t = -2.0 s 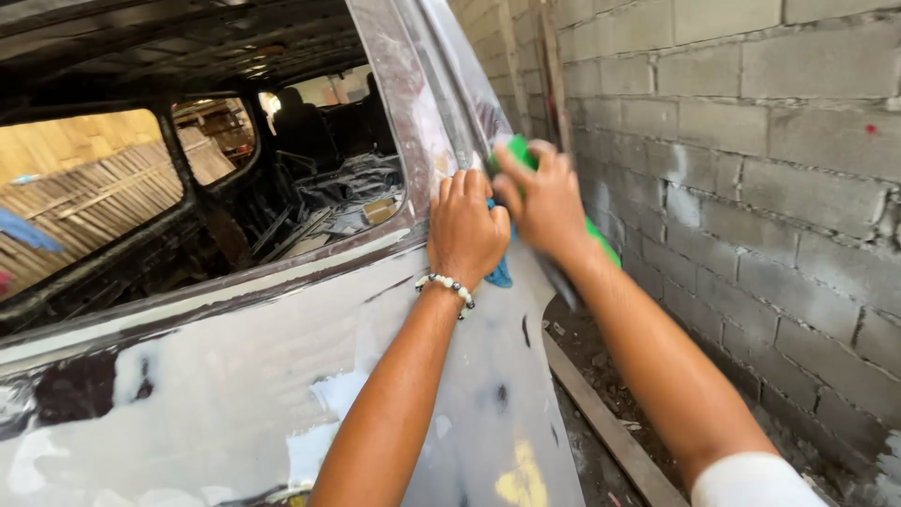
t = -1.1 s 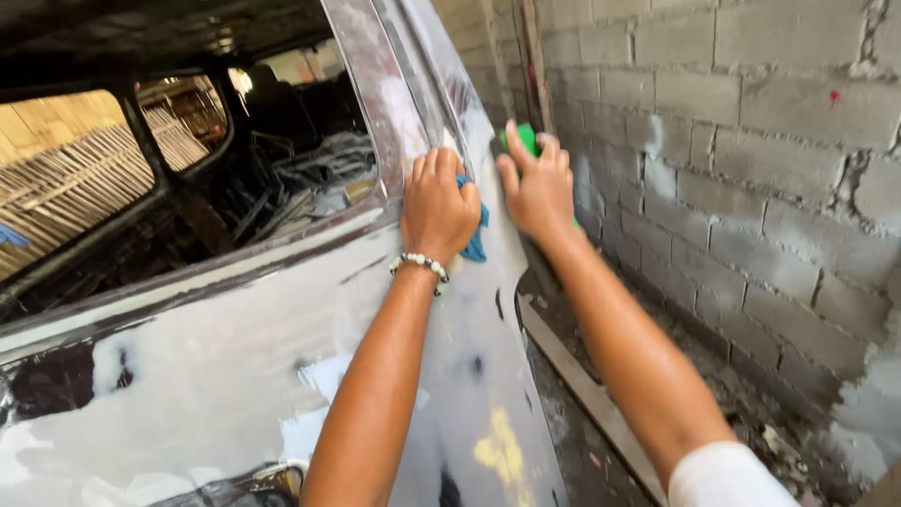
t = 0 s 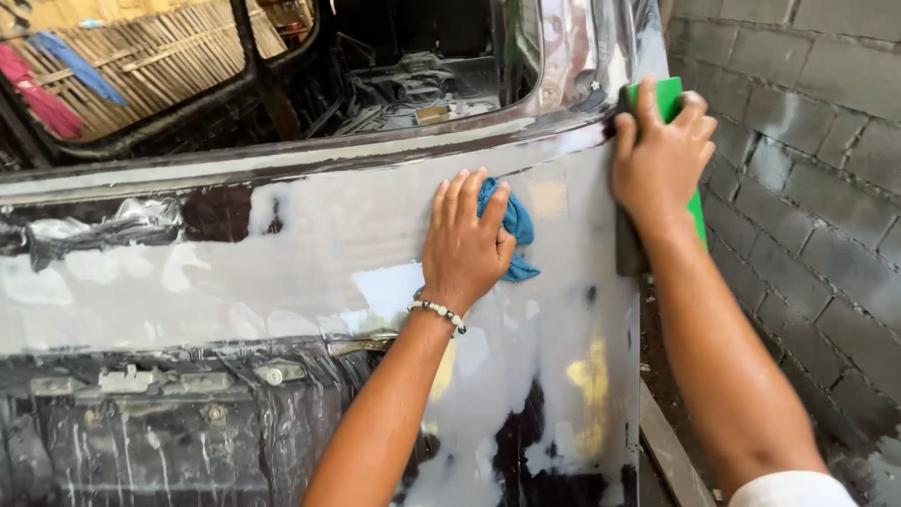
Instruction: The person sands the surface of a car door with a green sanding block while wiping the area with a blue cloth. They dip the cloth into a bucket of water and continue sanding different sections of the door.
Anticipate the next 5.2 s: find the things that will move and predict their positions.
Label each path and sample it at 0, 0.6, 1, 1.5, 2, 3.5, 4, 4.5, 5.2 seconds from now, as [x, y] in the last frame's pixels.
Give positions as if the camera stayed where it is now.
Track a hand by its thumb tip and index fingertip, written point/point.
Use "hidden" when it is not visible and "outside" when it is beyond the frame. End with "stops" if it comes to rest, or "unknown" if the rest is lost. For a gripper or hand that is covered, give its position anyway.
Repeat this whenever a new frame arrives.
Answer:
green sanding block: [664, 175] [594, 221] [610, 196] [635, 171] [646, 165] hidden hidden [646, 72] [649, 112]
blue cloth: [507, 228] [496, 231] [491, 233] [494, 236] [496, 235] hidden hidden [493, 198] [498, 221]
left hand: [500, 226]/[505, 184] [488, 231]/[490, 189] [484, 230]/[484, 191] stops
right hand: [610, 131]/[628, 88] [544, 179]/[560, 134] [565, 155]/[584, 110] [565, 132]/[575, 90] [574, 137]/[578, 95] unknown

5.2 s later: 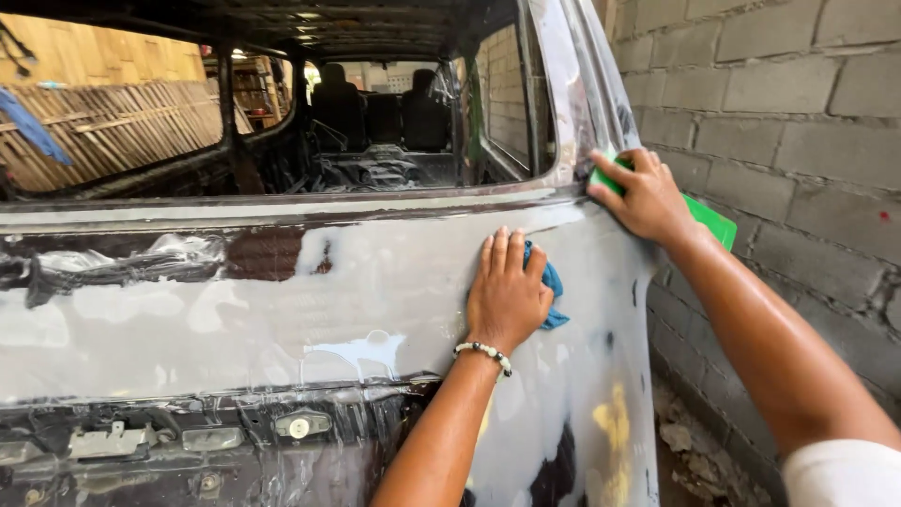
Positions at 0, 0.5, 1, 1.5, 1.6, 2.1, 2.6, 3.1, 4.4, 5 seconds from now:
green sanding block: [664, 206] [631, 257] [624, 251] [612, 255] [609, 265] [615, 267] [622, 272] [631, 274] [621, 275] [586, 281]
blue cloth: [545, 283] [543, 291] [533, 296] [533, 303] [533, 306] [529, 302] [528, 302] [529, 298] [529, 299] [525, 304]
left hand: [543, 284]/[536, 252] [540, 286]/[534, 256] [530, 289]/[517, 255] [531, 285]/[516, 257] [531, 286]/[516, 256] [527, 286]/[512, 256] [523, 288]/[513, 261] [531, 295]/[519, 263] [523, 295]/[520, 262] [515, 292]/[509, 263]
right hand: [587, 197]/[590, 159] [579, 212]/[594, 175] [583, 195]/[607, 165] [575, 198]/[594, 170] [570, 210]/[588, 179] [571, 201]/[593, 176] [580, 213]/[599, 187] [584, 217]/[601, 189] [579, 219]/[595, 186] [539, 230]/[555, 192]

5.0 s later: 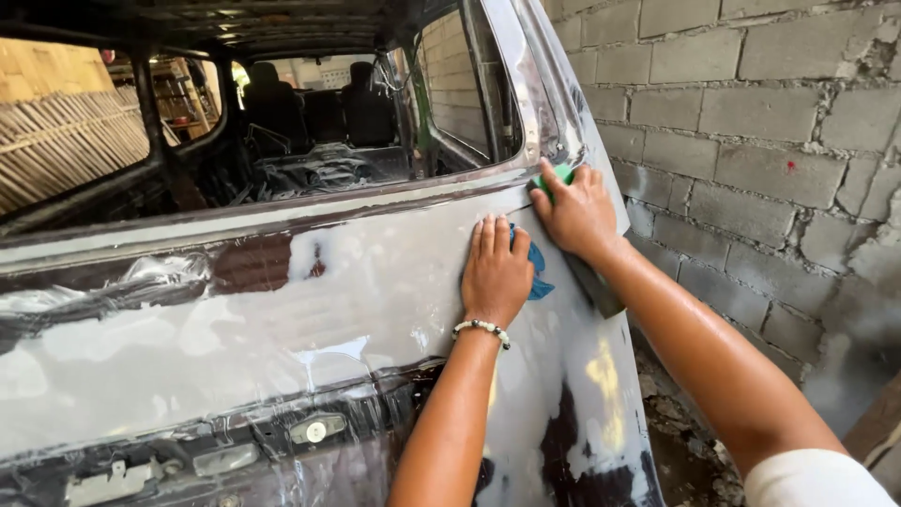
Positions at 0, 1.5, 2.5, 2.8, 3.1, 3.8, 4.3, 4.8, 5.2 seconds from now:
green sanding block: [581, 234] [501, 230] [436, 255] [454, 246] [489, 223] [371, 214] [385, 254] [369, 225] [348, 233]
blue cloth: [532, 262] [406, 259] [370, 286] [357, 290] [345, 303] [341, 313] [324, 318] [282, 296] [266, 297]
left hand: [521, 253]/[513, 227] [404, 257]/[398, 221] [358, 279]/[350, 244] [350, 278]/[337, 248] [340, 297]/[325, 264] [328, 301]/[303, 287] [313, 304]/[288, 291] [274, 286]/[247, 260] [265, 282]/[232, 249]
right hand: [533, 193]/[542, 158] [454, 183]/[469, 149] [390, 221]/[395, 179] [402, 203]/[415, 163] [424, 214]/[416, 171] [289, 224]/[267, 182] [304, 272]/[277, 230] [303, 204]/[296, 163] [291, 199]/[293, 157]

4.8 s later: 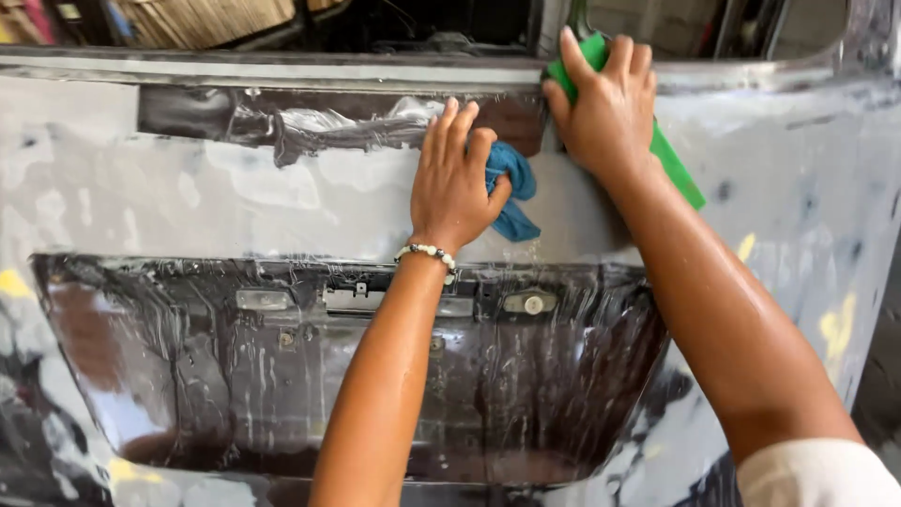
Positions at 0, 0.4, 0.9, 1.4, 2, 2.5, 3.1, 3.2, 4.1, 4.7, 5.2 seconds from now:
green sanding block: [625, 127] [591, 133] [580, 168] [614, 143] [626, 142] [619, 161] [671, 162] [635, 194] [718, 165] [747, 167] [778, 171]
blue cloth: [508, 187] [491, 185] [494, 188] [495, 185] [494, 183] [508, 186] [547, 166] [550, 166] [569, 178] [631, 178] [641, 176]
left hand: [500, 175]/[487, 141] [492, 169]/[471, 126] [491, 168]/[474, 119] [491, 170]/[478, 126] [493, 168]/[495, 138] [504, 157]/[509, 137] [556, 161]/[552, 113] [558, 161]/[553, 110] [583, 157]/[580, 109] [652, 164]/[662, 121] [657, 160]/[667, 121]
right hand: [554, 89]/[568, 37] [536, 83]/[558, 30] [529, 125]/[546, 71] [576, 74]/[612, 23] [588, 69]/[627, 22] [581, 91]/[616, 41] [645, 84]/[688, 45] [607, 121]/[641, 75] [709, 80]/[759, 45] [725, 97]/[762, 63] [773, 92]/[811, 68]

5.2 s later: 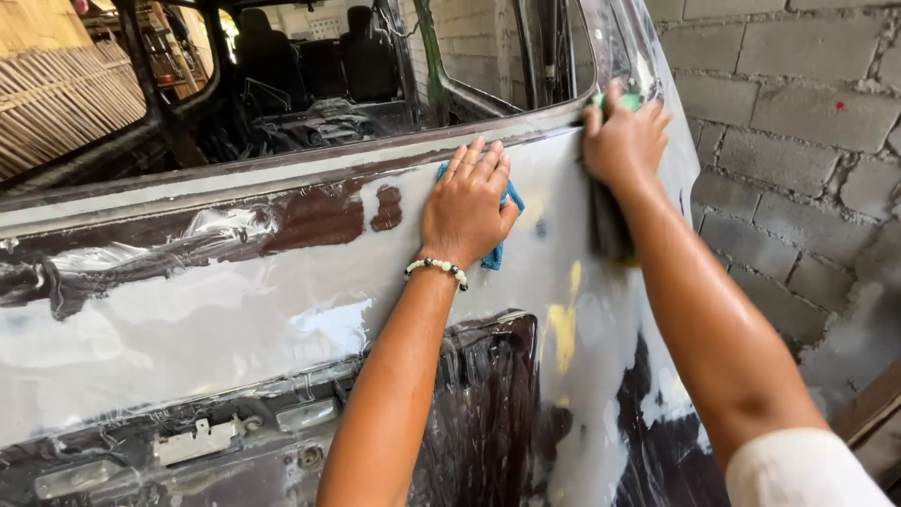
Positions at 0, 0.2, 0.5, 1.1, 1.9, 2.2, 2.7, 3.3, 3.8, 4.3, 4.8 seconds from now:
green sanding block: [619, 176] [624, 181] [611, 216] [615, 241] [536, 287] [514, 243] [475, 311] [460, 259] [446, 322] [498, 280] [493, 326]
blue cloth: [497, 211] [496, 212] [501, 208] [519, 244] [400, 279] [393, 283] [367, 273] [359, 275] [366, 275] [357, 272] [357, 269]
left hand: [505, 194]/[504, 155] [506, 196]/[505, 156] [511, 194]/[509, 153] [523, 243]/[527, 191] [392, 265]/[381, 204] [390, 269]/[370, 207] [369, 262]/[373, 226] [356, 254]/[351, 223] [358, 250]/[352, 224] [380, 272]/[347, 224] [372, 264]/[349, 219]
right hand: [590, 109]/[615, 82] [588, 119]/[608, 91] [566, 166]/[588, 125] [571, 190]/[597, 150] [475, 244]/[491, 199] [457, 189]/[480, 142] [424, 268]/[436, 218] [402, 209]/[419, 161] [392, 287]/[404, 240] [443, 237]/[463, 197] [459, 251]/[486, 212]

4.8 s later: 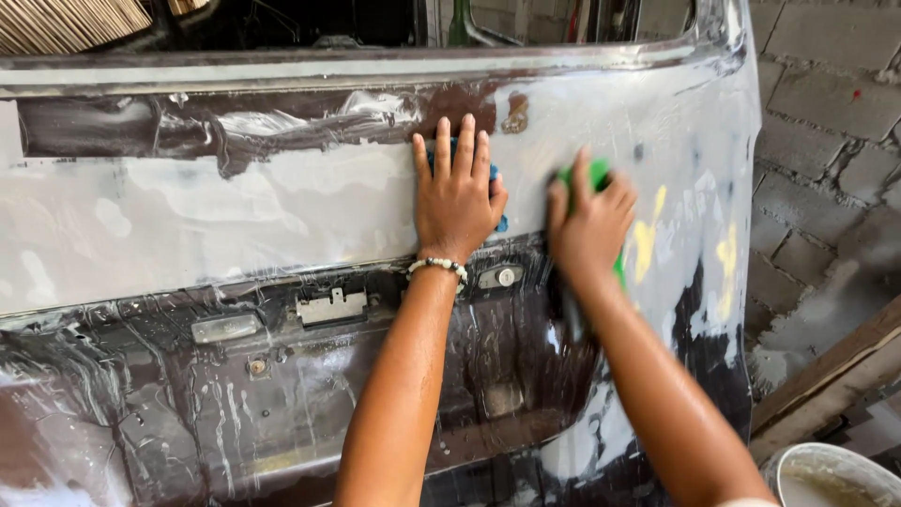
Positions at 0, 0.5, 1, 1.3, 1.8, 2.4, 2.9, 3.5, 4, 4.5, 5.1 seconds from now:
green sanding block: [591, 242] [618, 243] [637, 237] [641, 239] [644, 239] [524, 239] [439, 269] [446, 199] [412, 208] [437, 185] [417, 236]
blue cloth: [481, 179] [487, 186] [492, 158] [559, 159] [380, 211] [352, 214] [342, 217] [337, 215] [331, 198] [312, 207] [316, 199]
left hand: [498, 176]/[481, 132] [498, 176]/[497, 133] [532, 147]/[546, 112] [600, 160]/[606, 123] [395, 199]/[379, 148] [377, 209]/[366, 154] [366, 202]/[360, 151] [360, 202]/[352, 163] [347, 190]/[338, 163] [342, 205]/[327, 156] [355, 201]/[345, 167]
right hand: [570, 174]/[600, 140] [580, 194]/[605, 160] [605, 183]/[637, 149] [606, 189]/[637, 154] [609, 192]/[639, 154] [475, 194]/[501, 154] [408, 217]/[437, 180] [408, 141]/[436, 98] [374, 157]/[392, 108] [399, 129]/[422, 89] [381, 163]/[405, 117]

